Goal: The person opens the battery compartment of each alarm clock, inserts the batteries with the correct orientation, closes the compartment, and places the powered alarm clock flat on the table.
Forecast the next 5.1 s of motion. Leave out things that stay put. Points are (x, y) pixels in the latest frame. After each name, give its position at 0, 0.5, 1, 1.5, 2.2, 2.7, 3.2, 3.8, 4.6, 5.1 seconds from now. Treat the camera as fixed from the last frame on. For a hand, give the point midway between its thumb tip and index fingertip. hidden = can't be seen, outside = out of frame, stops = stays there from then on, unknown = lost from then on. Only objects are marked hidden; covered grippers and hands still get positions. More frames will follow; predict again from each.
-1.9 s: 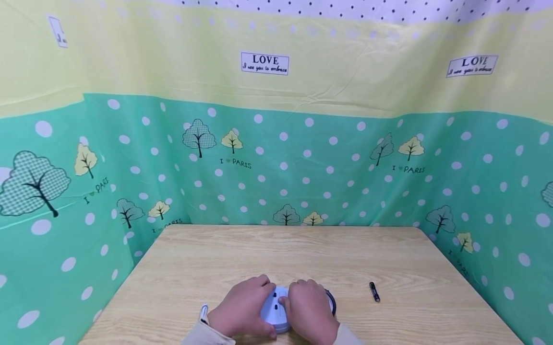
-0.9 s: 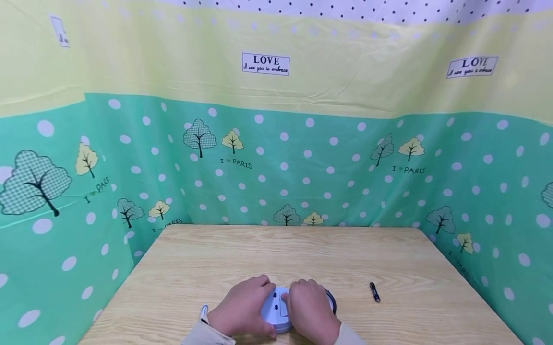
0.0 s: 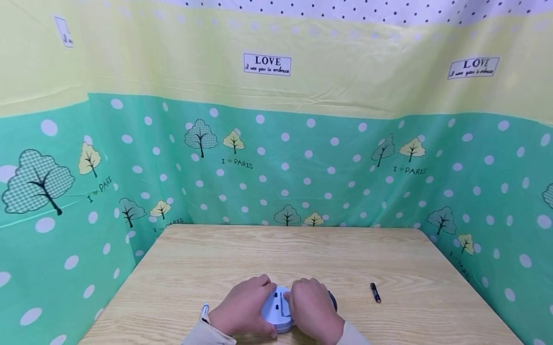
light blue battery cover: (285, 305) (287, 305) (294, 309) (295, 316) (295, 328) (295, 334) (293, 335) stops
right hand: (286, 303) (288, 301) (293, 304) (293, 308) (293, 322) (293, 334) (295, 342) outside outside outside

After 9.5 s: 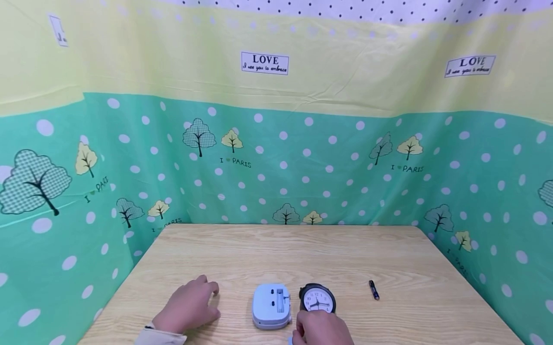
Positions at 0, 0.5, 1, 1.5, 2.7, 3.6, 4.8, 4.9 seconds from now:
white battery: hidden (208, 302) (208, 304) (209, 302) (227, 287) (245, 279) (267, 272) (269, 271)
left hand: (211, 308) (208, 312) (204, 312) (205, 310) (227, 292) (245, 283) (269, 275) (270, 276)
right hand: (294, 342) (294, 342) (295, 342) (295, 340) (287, 327) stops

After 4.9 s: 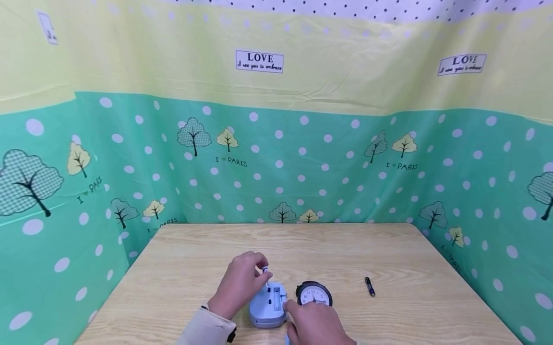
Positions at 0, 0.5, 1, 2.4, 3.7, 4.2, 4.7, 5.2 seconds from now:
white battery: (265, 270) (273, 276) (276, 278) (278, 290) (278, 301) stops
left hand: (266, 274) (274, 278) (276, 280) (279, 285) (279, 289) (274, 285) (274, 307) (273, 310)

